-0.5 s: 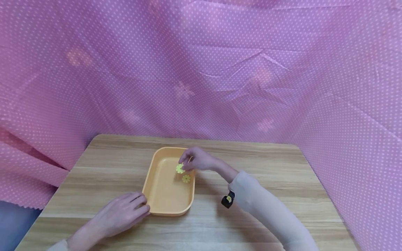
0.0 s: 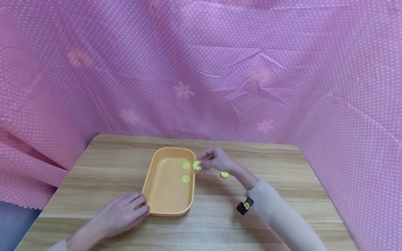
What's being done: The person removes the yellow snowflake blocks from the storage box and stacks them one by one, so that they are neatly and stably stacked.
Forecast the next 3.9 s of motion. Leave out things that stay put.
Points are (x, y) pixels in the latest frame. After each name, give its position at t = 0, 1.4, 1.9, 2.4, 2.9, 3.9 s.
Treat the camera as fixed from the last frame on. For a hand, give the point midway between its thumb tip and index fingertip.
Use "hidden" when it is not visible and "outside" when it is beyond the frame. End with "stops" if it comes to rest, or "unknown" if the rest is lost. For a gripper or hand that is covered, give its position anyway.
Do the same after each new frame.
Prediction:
yellow snowflake block: (197, 165) (225, 171) (225, 169) (225, 170) (226, 175) (226, 175)
right hand: (197, 163) (224, 169) (224, 167) (223, 167) (223, 166) (186, 165)

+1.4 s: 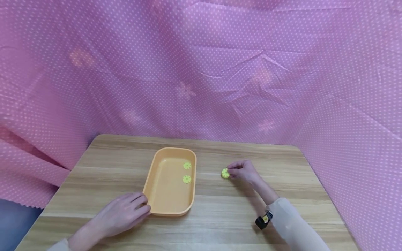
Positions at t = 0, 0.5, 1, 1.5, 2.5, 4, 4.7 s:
right hand: (225, 170) (224, 168) (224, 168) (223, 167) (187, 166) (180, 177) (177, 177)

